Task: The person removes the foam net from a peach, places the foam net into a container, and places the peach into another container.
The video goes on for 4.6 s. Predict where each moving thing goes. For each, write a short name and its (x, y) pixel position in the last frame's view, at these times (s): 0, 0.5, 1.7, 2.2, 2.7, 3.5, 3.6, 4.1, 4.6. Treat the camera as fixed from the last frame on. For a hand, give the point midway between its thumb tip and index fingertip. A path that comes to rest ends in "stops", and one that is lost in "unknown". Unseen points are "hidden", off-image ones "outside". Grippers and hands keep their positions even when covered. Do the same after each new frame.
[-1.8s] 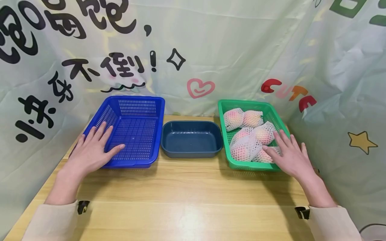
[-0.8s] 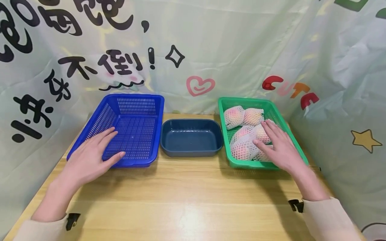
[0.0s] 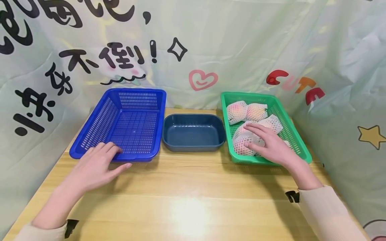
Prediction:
pink peach: (243, 146) (243, 146) (244, 145) (246, 143) (249, 136) (227, 135) (222, 137) (200, 152) (196, 165)
white foam net: (244, 145) (244, 145) (244, 145) (245, 143) (248, 136) (225, 135) (221, 137) (198, 152) (195, 165)
right hand: (248, 137) (246, 143) (241, 146) (244, 141) (248, 130) (226, 129) (220, 133) (197, 151) (192, 165)

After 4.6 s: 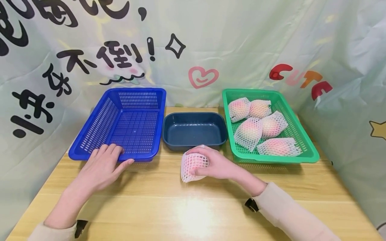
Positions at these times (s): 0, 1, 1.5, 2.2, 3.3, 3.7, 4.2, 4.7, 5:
left hand: (129, 159) (129, 158) (129, 158) (129, 159) (129, 159) (129, 159) (129, 160) (136, 152) (149, 149)
right hand: (192, 165) (194, 165) (197, 157) (218, 141) (264, 156) (265, 159) stops

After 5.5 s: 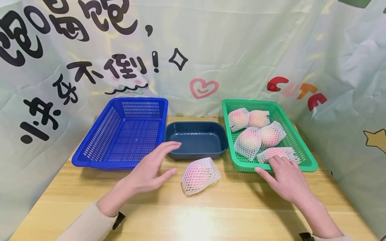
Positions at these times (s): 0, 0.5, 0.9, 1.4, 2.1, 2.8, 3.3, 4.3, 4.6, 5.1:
pink peach: (198, 176) (198, 176) (198, 175) (198, 176) (198, 175) (201, 164) (199, 150) (201, 147) (200, 147) (203, 143)
white foam net: (200, 176) (200, 176) (202, 175) (202, 176) (202, 175) (206, 163) (204, 148) (205, 145) (205, 145) (206, 141)
left hand: (181, 158) (201, 165) (206, 172) (207, 179) (206, 179) (209, 167) (207, 153) (207, 149) (206, 148) (208, 145)
right hand: (265, 168) (264, 167) (264, 167) (264, 167) (264, 167) (261, 162) (243, 144) (204, 142) (204, 143) (209, 139)

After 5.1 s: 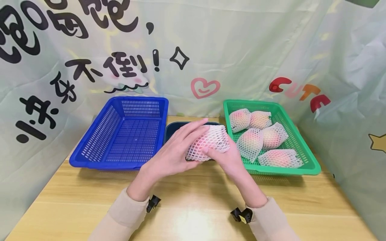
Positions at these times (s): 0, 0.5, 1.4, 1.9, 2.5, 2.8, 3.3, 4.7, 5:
pink peach: (204, 144) (214, 134) (214, 133) (209, 136) (204, 140) (202, 140) (200, 139) (184, 132) (168, 131)
white foam net: (207, 142) (216, 134) (216, 133) (211, 136) (206, 139) (205, 139) (205, 138) (216, 131) (209, 133)
left hand: (209, 147) (198, 132) (199, 136) (201, 140) (201, 146) (201, 147) (200, 146) (189, 135) (172, 133)
right hand: (210, 140) (222, 133) (223, 133) (217, 134) (212, 137) (210, 138) (212, 136) (225, 128) (218, 129)

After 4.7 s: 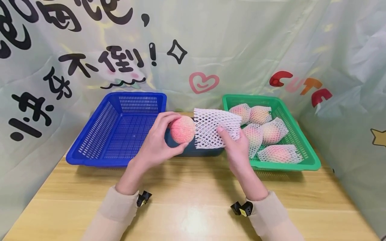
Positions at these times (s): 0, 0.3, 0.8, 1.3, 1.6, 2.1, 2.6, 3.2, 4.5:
pink peach: (182, 129) (166, 128) (142, 130) (131, 132) (132, 135) (139, 143) (141, 148) stops
white foam net: (215, 128) (208, 129) (192, 132) (191, 136) (192, 138) (191, 140) (193, 140) (193, 140) (199, 141)
left hand: (187, 132) (170, 130) (145, 132) (133, 133) (135, 136) (141, 143) (144, 149) (145, 150) (131, 129)
right hand: (224, 125) (217, 126) (203, 129) (202, 129) (203, 131) (201, 133) (198, 139) (198, 141) (212, 130)

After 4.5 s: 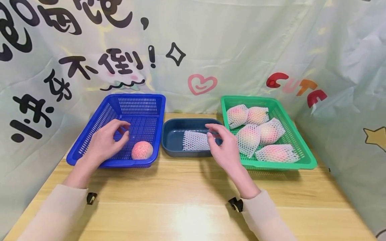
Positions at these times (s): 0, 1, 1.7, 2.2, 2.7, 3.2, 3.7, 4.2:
peach wrapped in white foam net: (277, 153) (277, 153) (277, 153) (271, 154) (270, 153) (269, 152) (270, 148) (271, 142)
left hand: (131, 130) (130, 151) (132, 164) stops
right hand: (210, 130) (257, 135) (273, 143) (270, 148) (269, 152) (267, 150) (269, 145) (269, 137)

